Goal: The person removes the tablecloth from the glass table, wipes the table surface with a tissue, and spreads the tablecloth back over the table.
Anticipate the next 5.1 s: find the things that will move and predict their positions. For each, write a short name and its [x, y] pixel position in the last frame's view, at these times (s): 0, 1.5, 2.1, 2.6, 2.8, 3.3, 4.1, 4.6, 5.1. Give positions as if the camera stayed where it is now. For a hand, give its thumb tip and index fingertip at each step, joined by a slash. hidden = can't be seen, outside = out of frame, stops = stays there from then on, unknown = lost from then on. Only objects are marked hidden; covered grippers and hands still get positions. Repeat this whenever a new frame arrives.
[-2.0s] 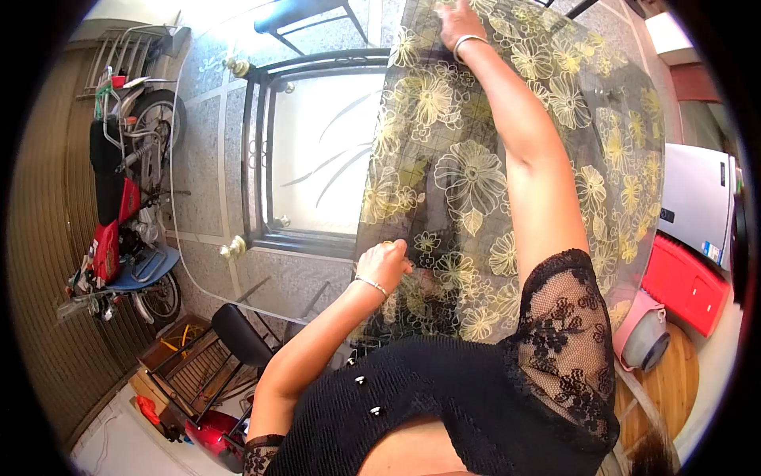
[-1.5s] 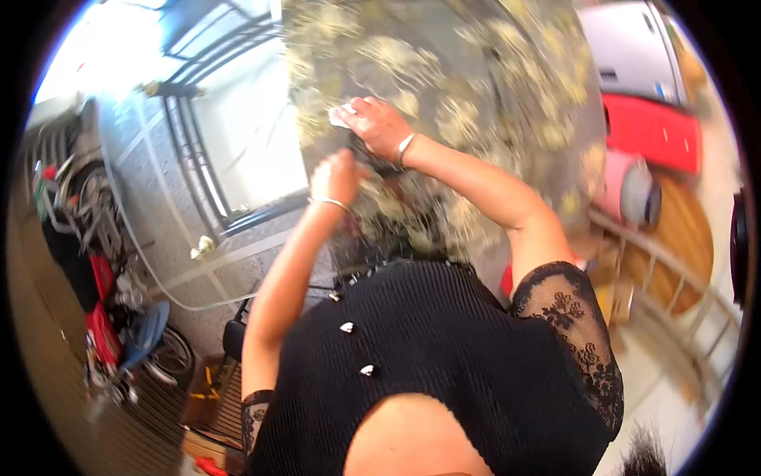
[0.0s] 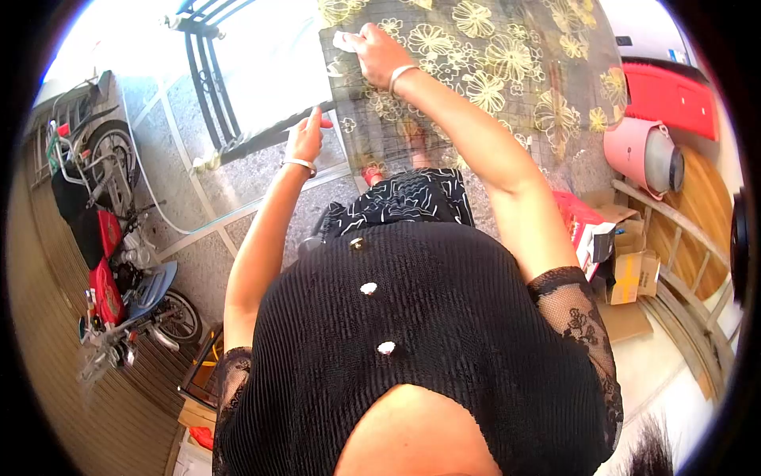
crumpled white tissue: [344, 42] [295, 163] [282, 53] [262, 2] [223, 44] [212, 81] [236, 95] [230, 53] [192, 83]
left hand: [317, 109]/[329, 126] [298, 209]/[300, 208] [254, 195]/[260, 193] [217, 188]/[223, 185] [199, 199]/[205, 197] [174, 210]/[179, 208] [169, 202]/[175, 201] [168, 171]/[172, 172] [166, 157]/[168, 161]
right hand: [362, 59]/[343, 42] [309, 172]/[294, 163] [284, 70]/[279, 61] [264, 14]/[264, 11] [224, 59]/[223, 57] [213, 94]/[208, 85] [241, 103]/[237, 91] [235, 61]/[235, 53] [193, 89]/[192, 85]

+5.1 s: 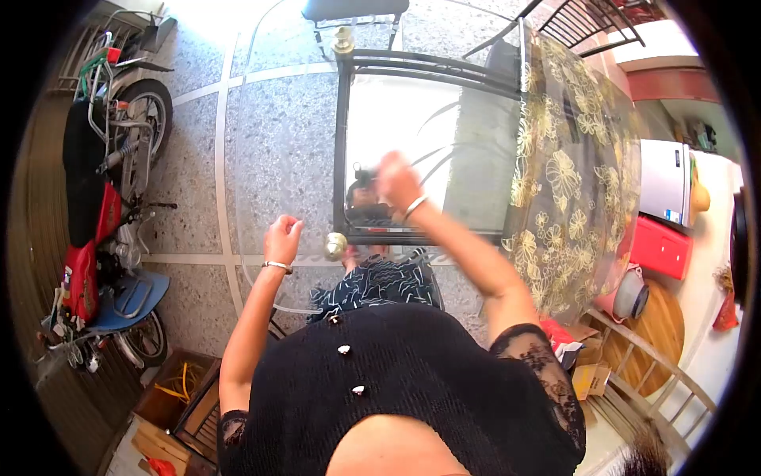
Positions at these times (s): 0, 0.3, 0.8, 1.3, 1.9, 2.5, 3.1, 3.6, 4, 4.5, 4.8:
crumpled white tissue: [383, 167] [476, 71] [317, 189] [413, 20] [321, 180] [354, 136] [336, 130] [353, 138] [394, 86] [325, 175] [365, 124]
left hand: [301, 222]/[295, 226] [300, 221]/[293, 226] [298, 221]/[293, 227] [294, 217]/[292, 223] [284, 242]/[287, 247] [293, 254]/[296, 258] [294, 251]/[297, 256] [292, 252]/[294, 256] [290, 253]/[294, 257] [298, 246]/[302, 251] [296, 257]/[299, 262]
right hand: [382, 176]/[382, 169] [474, 80]/[475, 72] [332, 197]/[319, 186] [411, 30]/[410, 20] [336, 183]/[320, 179] [367, 152]/[351, 141] [354, 137]/[340, 128] [363, 145]/[351, 136] [399, 92]/[387, 84] [346, 185]/[331, 174] [366, 134]/[358, 126]

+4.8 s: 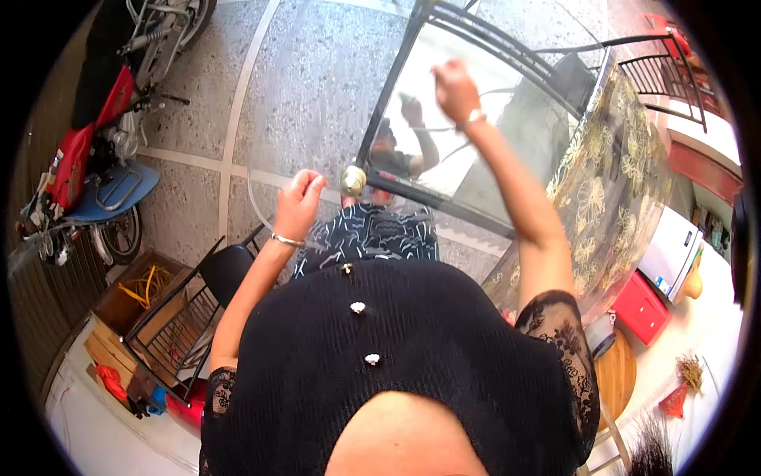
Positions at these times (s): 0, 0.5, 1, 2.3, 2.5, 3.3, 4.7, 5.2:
crumpled white tissue: [438, 71] [399, 193] [414, 166] [331, 209] [389, 221] [455, 263] [293, 184] [298, 105]
left hand: [319, 180]/[319, 186] [326, 212]/[326, 217] [300, 239]/[299, 240] [276, 251]/[276, 251] [275, 252]/[276, 252] [261, 248]/[265, 252] [236, 193]/[248, 203] [197, 151]/[205, 162]
right hand: [435, 81]/[430, 70] [413, 209]/[402, 195] [418, 182]/[408, 162] [343, 227]/[332, 213] [394, 237]/[392, 230] [445, 271]/[460, 261] [295, 201]/[292, 184] [292, 127]/[297, 106]

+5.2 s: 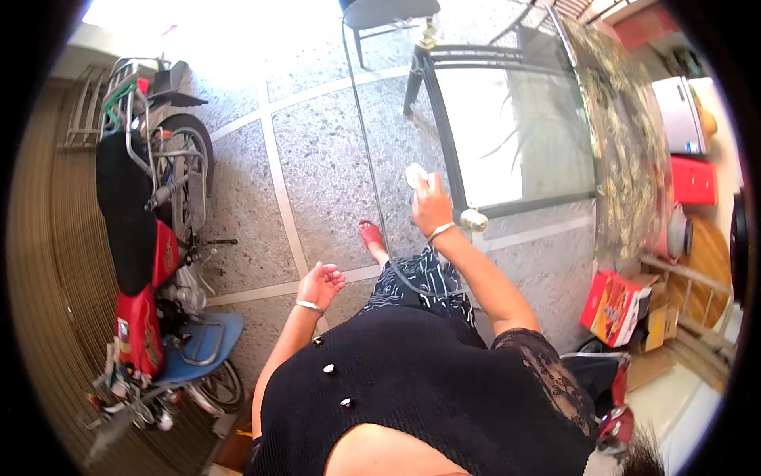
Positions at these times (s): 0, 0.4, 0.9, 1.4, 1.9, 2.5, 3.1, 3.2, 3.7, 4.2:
crumpled white tissue: [415, 175] [412, 150] [390, 83] [342, 41] [374, 19] [497, 115] [470, 61] [413, 37] [517, 132] [439, 48]
left hand: [317, 262]/[333, 268] [290, 240]/[302, 246] [282, 142]/[289, 151] [326, 39]/[337, 51] [374, 29]/[373, 34] [370, 24]/[374, 33] [342, 29]/[346, 38] [345, 26]/[348, 35] [346, 19]/[349, 28] [346, 12]/[348, 21]
right hand: [418, 196]/[415, 176] [411, 168]/[412, 152] [399, 85]/[395, 81] [355, 45]/[349, 42] [370, 28]/[379, 11] [491, 114]/[494, 118] [461, 64]/[465, 60] [411, 48]/[415, 41] [517, 137]/[523, 136] [440, 54]/[446, 51]

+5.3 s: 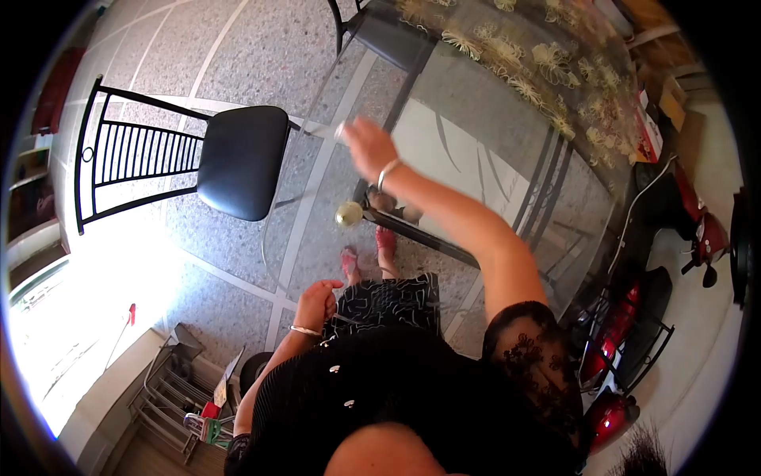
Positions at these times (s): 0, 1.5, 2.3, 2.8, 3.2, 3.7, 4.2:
crumpled white tissue: [341, 131] [332, 115] [279, 228] [299, 141] [290, 308] [310, 247] [400, 333]
left hand: [329, 284]/[339, 287] [333, 258]/[343, 260] [310, 294]/[321, 294] [285, 335]/[294, 331] [280, 343]/[289, 340] [287, 355]/[296, 354] [363, 383]/[371, 382]
right hand: [353, 140]/[348, 135] [348, 112]/[338, 108] [292, 233]/[281, 226] [307, 147]/[299, 138] [302, 311]/[288, 309] [317, 250]/[312, 245] [399, 343]/[400, 336]

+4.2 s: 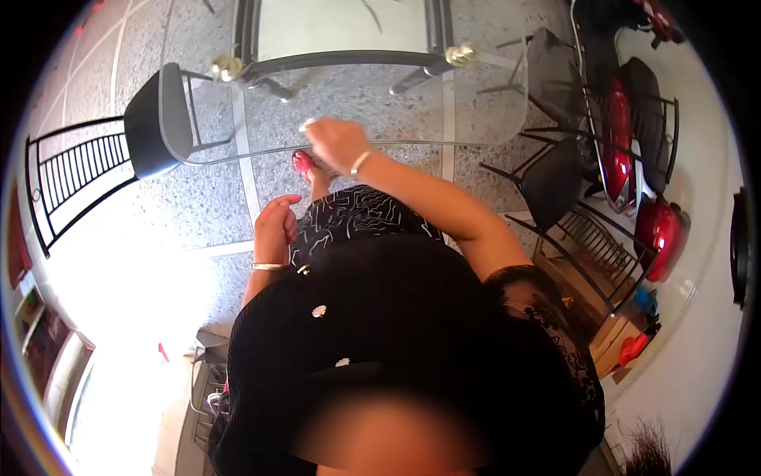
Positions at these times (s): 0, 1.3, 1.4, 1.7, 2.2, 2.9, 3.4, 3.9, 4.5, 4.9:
crumpled white tissue: [308, 125] [539, 80] [549, 69] [578, 51] [575, 15] [568, 6] outside outside hidden outside
left hand: [285, 200]/[298, 199] [479, 123]/[482, 130] [492, 106]/[494, 113] [531, 69]/[532, 76] [593, 32]/[574, 14] [579, 12]/[567, 10] outside outside outside outside
right hand: [315, 139]/[312, 131] [541, 83]/[541, 84] [553, 70]/[548, 69] [583, 56]/[577, 48] [583, 19]/[572, 13] [570, 5]/[565, 4] outside outside unknown

